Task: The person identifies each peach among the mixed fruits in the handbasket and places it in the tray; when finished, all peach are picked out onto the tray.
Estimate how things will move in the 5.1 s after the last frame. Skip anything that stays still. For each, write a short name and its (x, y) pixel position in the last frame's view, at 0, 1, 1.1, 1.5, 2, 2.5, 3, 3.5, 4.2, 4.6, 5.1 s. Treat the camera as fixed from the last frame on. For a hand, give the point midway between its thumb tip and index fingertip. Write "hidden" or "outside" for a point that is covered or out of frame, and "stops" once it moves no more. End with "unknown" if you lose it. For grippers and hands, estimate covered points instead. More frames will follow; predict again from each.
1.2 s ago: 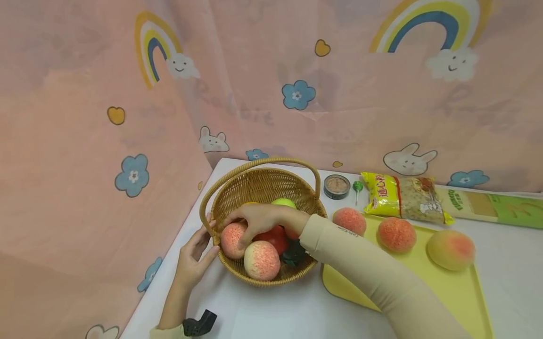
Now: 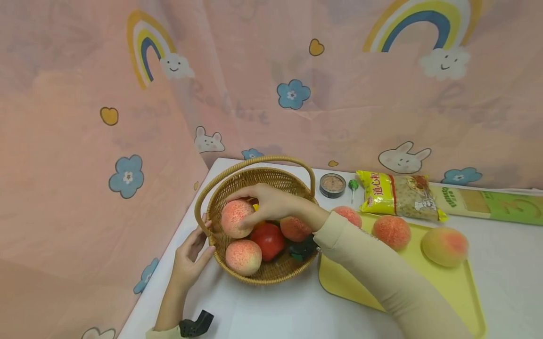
pink speckled peach: (238, 218) (323, 230) (333, 236) (355, 250) (347, 262) (347, 264) stops
right hand: (241, 213) (330, 225) (341, 230) (362, 243) (353, 253) (351, 256) (353, 252) (355, 233) (284, 201) (256, 210) (247, 244)

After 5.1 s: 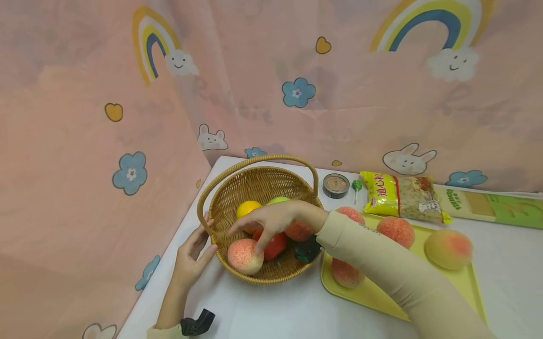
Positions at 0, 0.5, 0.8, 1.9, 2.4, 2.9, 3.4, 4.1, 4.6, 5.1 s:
pink and cream speckled peach: (245, 256) (245, 257) (245, 259) (249, 226) (294, 220) (354, 233) (389, 261) (397, 274) (397, 280) (399, 283)
right hand: (249, 243) (251, 256) (250, 258) (255, 223) (301, 217) (362, 230) (397, 257) (403, 270) (403, 274) (407, 263)

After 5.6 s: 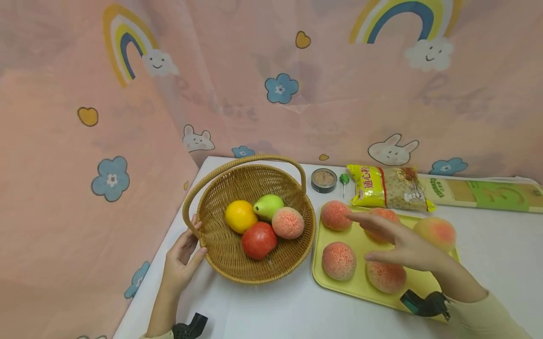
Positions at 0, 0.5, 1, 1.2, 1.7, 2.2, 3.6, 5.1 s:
coral pink peach: (288, 223) (288, 223) (288, 223) (287, 223) (287, 223) (288, 222) (300, 221) (442, 284)
right hand: (362, 233) (316, 214) (291, 217) (288, 221) (292, 224) (288, 225) (306, 218) (448, 271)

